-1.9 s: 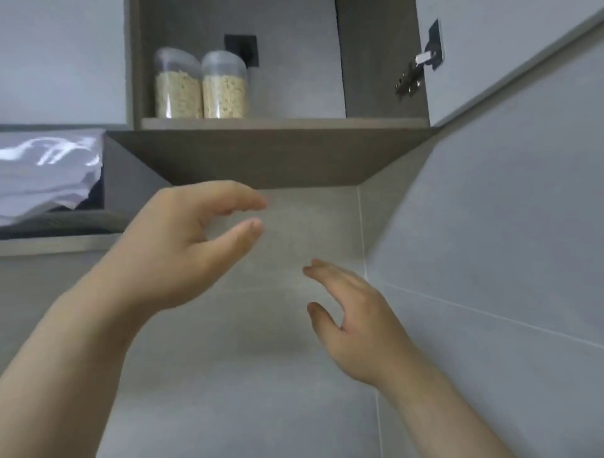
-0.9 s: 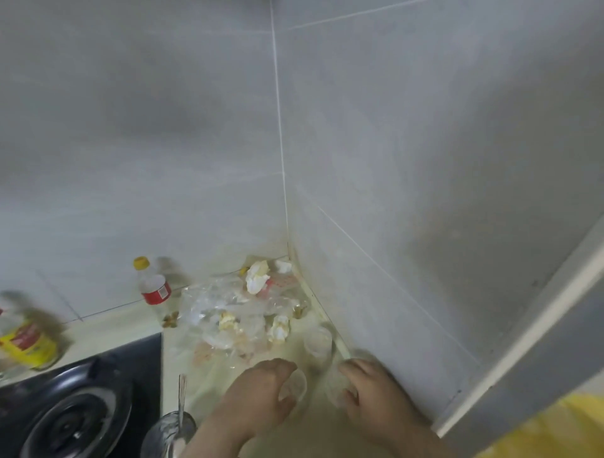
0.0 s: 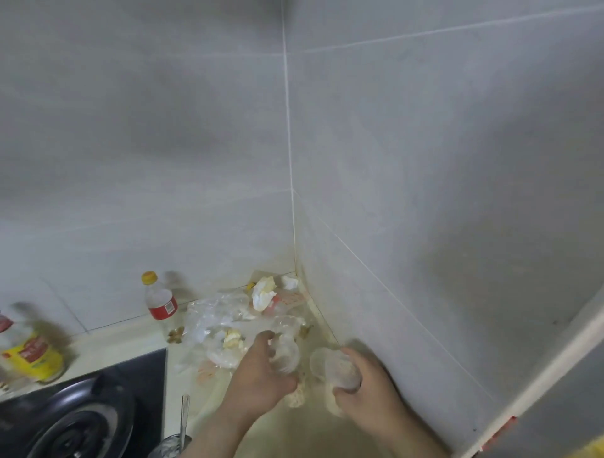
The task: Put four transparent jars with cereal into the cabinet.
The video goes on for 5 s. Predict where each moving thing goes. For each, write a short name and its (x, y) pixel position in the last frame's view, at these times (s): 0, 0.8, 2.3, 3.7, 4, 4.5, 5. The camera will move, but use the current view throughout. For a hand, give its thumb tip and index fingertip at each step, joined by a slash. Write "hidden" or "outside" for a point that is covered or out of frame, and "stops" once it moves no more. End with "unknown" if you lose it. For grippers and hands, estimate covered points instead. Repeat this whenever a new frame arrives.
clear jar of cereal: (288, 368) outside hidden hidden hidden hidden hidden
clear jar of cereal: (341, 380) (146, 92) hidden hidden hidden hidden hidden
left hand: (298, 378)/(280, 331) outside unknown
right hand: (334, 396)/(336, 357) (155, 80)/outside unknown

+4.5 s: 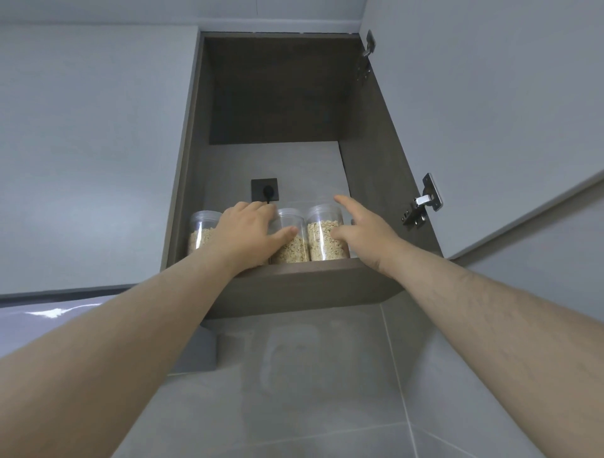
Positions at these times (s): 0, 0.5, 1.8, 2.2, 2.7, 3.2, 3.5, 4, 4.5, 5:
clear jar of cereal: hidden hidden hidden hidden hidden outside outside outside (385, 296) (381, 227)
left hand: (296, 224)/(276, 208) (290, 275)/(283, 245) unknown
right hand: (333, 227)/(334, 190) (354, 300)/(347, 253) unknown

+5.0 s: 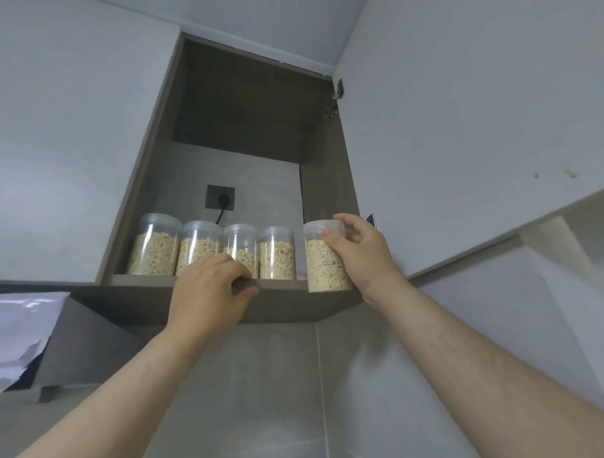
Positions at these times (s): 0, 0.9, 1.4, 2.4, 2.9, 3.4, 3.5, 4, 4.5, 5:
clear jar of cereal: (327, 256) (316, 251) (310, 256) stops
white cabinet door: (472, 123) (472, 123) (472, 123) (472, 123) (472, 123) (472, 123) (472, 123) (438, 78) (364, 38) (317, 79)
left hand: (254, 288)/(247, 281) (254, 288)/(248, 282) (254, 287)/(249, 281) (255, 284)/(248, 280) (249, 282)/(249, 273) (277, 366)/(276, 327) (299, 369)/(303, 337) (412, 295)/(392, 271) unknown
right hand: (323, 228)/(331, 215) (319, 258)/(321, 215) (318, 267)/(318, 226) (324, 290)/(323, 288) (325, 303)/(327, 298) (433, 288)/(425, 277) (508, 259)/(501, 250) outside (490, 83)/(470, 50) (360, 133)/(343, 129)

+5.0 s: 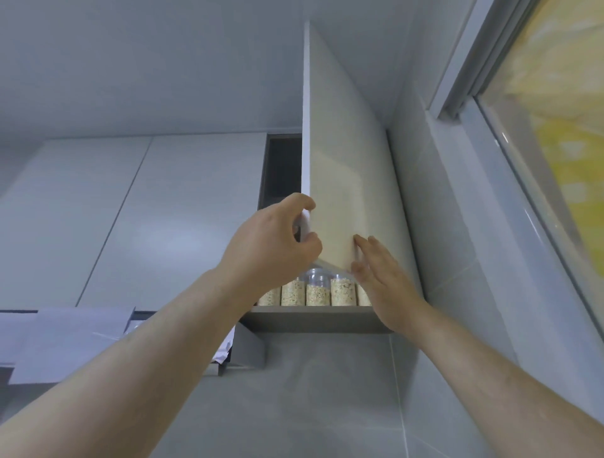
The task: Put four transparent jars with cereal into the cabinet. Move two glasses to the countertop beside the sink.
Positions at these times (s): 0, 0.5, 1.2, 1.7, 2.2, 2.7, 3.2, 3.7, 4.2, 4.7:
white cabinet door: (351, 175) (331, 206) (331, 219) (329, 224) (329, 223) (329, 223) (329, 223) hidden hidden hidden
left hand: (313, 230)/(315, 201) (249, 282)/(252, 260) (251, 296)/(246, 279) (251, 301)/(249, 293) (248, 303)/(249, 301) (256, 350)/(255, 347) outside outside outside outside
right hand: (349, 257)/(355, 234) (336, 300)/(339, 273) (331, 323)/(336, 291) (331, 327)/(336, 297) (326, 326)/(335, 301) (324, 370)/(318, 373) outside outside outside unknown

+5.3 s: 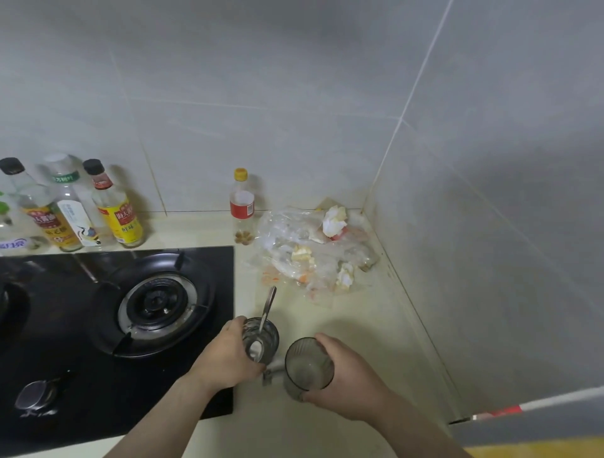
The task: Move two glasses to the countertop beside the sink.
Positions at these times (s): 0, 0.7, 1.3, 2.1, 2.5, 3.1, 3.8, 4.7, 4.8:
glass with a metal spoon: (258, 342) outside hidden hidden hidden hidden hidden hidden hidden
ribbed glass mug with handle: (309, 367) (294, 378) outside hidden hidden hidden hidden hidden hidden
left hand: (269, 370)/(256, 335) outside unknown
right hand: (300, 392)/(314, 328) (293, 409)/(287, 321) outside unknown

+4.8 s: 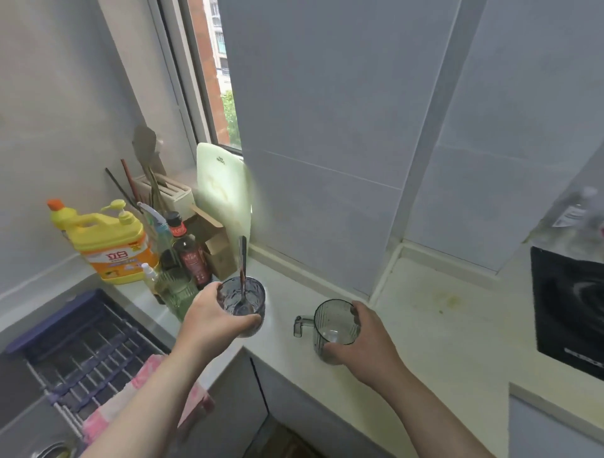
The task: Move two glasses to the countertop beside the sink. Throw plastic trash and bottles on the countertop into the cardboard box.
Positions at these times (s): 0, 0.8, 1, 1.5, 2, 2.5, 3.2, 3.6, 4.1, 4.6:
glass with a metal spoon: (242, 303) (265, 269) (266, 269) (264, 272) (264, 272) (264, 272) (264, 272) (264, 272) (264, 272) hidden
ribbed glass mug with handle: (336, 329) (299, 285) (298, 283) (296, 284) (296, 284) (296, 284) (296, 284) (296, 284) (296, 284) hidden
left hand: (260, 319)/(239, 296) (272, 277)/(262, 262) (273, 277)/(262, 263) (268, 269)/(259, 261) (266, 286)/(257, 270) (294, 328)/(282, 301) (239, 411)/(231, 354) outside outside unknown
right hand: (325, 346)/(342, 306) (294, 295)/(303, 266) (293, 293)/(302, 263) (299, 289)/(311, 262) (333, 300)/(340, 278) (386, 325)/(383, 295) (402, 426)/(402, 364) outside unknown

